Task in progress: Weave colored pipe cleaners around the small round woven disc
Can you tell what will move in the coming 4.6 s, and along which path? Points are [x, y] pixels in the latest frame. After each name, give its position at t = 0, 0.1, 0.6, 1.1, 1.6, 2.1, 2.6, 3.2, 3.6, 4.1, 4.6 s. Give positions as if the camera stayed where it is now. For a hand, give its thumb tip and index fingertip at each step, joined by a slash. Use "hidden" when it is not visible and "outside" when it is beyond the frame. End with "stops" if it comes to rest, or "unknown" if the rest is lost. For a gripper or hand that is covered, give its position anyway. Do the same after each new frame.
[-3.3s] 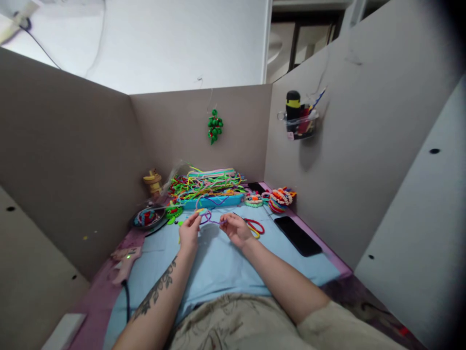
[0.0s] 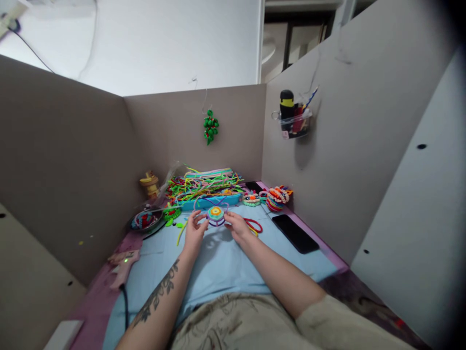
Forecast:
round woven pipe cleaner disc: [216, 215] [216, 214] [211, 215] [211, 213] [211, 216] [213, 220] [213, 219] [210, 216] [209, 215] [206, 214] [212, 216]
left hand: [209, 220]/[202, 214] [208, 220]/[203, 219] [213, 225]/[209, 220] [213, 224]/[209, 219] [211, 221]/[205, 217] [212, 222]/[207, 219] [213, 223]/[208, 219] [212, 222]/[207, 218] [212, 222]/[207, 218] [208, 220]/[202, 217] [215, 224]/[210, 220]
right hand: [223, 215]/[225, 217] [223, 215]/[226, 217] [218, 218]/[221, 219] [218, 219]/[220, 220] [227, 213]/[228, 211] [227, 216]/[225, 216] [220, 221]/[219, 220] [211, 228]/[212, 220] [215, 226]/[218, 229] [214, 225]/[216, 227] [217, 220]/[221, 220]

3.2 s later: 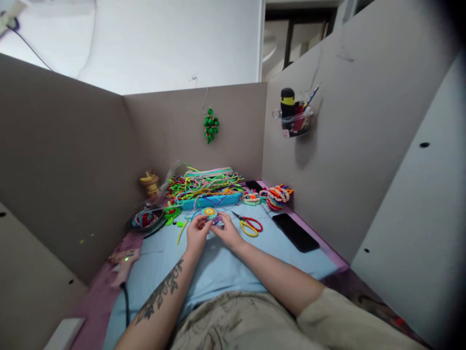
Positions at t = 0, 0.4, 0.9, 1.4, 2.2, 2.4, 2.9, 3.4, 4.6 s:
right hand: [212, 227]/[213, 219] [216, 225]/[218, 228] [214, 224]/[216, 226] [217, 219]/[221, 219] [217, 220]/[219, 224] [216, 221]/[220, 226] [212, 226]/[211, 223] [223, 218]/[222, 221] [226, 212]/[228, 214]

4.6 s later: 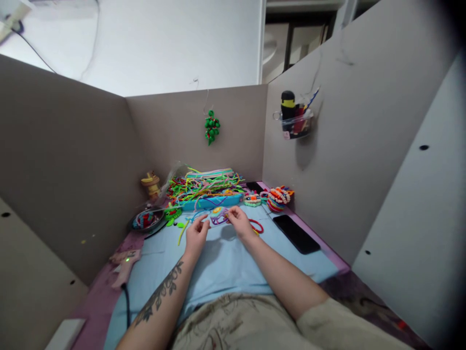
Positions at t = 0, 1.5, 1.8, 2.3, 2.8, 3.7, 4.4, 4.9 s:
left hand: [209, 221]/[208, 216] [216, 225]/[218, 220] [217, 226]/[217, 219] [212, 222]/[212, 216] [216, 225]/[216, 218] [214, 223]/[213, 217] [217, 223]/[216, 218] [212, 221]/[212, 216]
right hand: [227, 213]/[229, 215] [218, 223]/[218, 228] [220, 223]/[220, 227] [218, 222]/[217, 222] [221, 220]/[221, 225] [223, 219]/[221, 220] [221, 218]/[220, 223] [220, 222]/[220, 216]

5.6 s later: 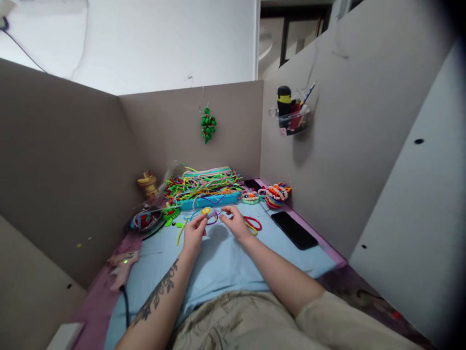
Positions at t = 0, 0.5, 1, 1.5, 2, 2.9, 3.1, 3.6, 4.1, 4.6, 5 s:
right hand: [221, 215]/[223, 211] [218, 216]/[217, 219] [224, 211]/[224, 212] [221, 215]/[222, 215] [222, 212]/[223, 218] [218, 220]/[217, 221] stops

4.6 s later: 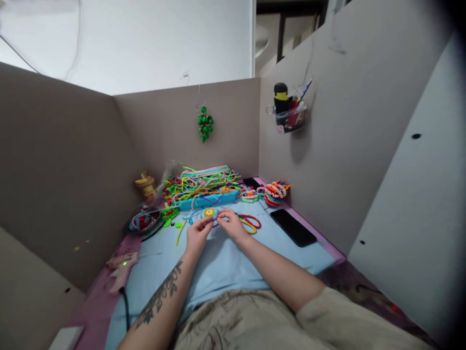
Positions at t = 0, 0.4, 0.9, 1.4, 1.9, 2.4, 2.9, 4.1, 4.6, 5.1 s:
round woven pipe cleaner disc: [210, 214] [209, 214] [209, 214] [210, 214] [211, 214] [211, 213] [212, 214] [216, 231] [217, 230] [217, 238]
left hand: [214, 223]/[212, 219] [213, 223]/[212, 219] [212, 222]/[211, 218] [214, 223]/[212, 219] [213, 221]/[206, 210] [213, 221]/[205, 210] [215, 223]/[205, 210] [211, 226]/[209, 219] [220, 232]/[217, 220] [186, 216]/[193, 216]

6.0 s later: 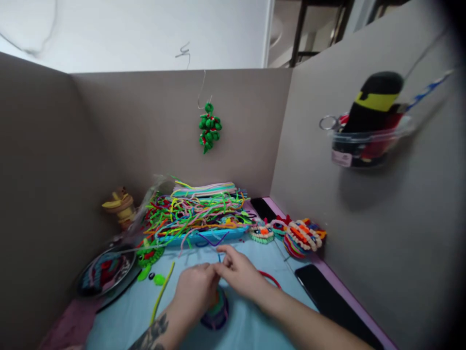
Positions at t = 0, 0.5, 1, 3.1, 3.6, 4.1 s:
bent blue pipe cleaner: [218, 257] [184, 253] hidden hidden hidden hidden
tangled pile of colored pipe cleaners: [198, 214] [198, 214] [198, 214] [192, 219] [193, 224] [196, 221]
left hand: [214, 274]/[215, 281] [192, 273]/[192, 266] [196, 275]/[203, 270] unknown
right hand: [217, 269]/[214, 256] [200, 240]/[198, 243] [206, 205]/[204, 206] [166, 219]/[160, 204] [195, 225]/[190, 225] [200, 227]/[194, 227]

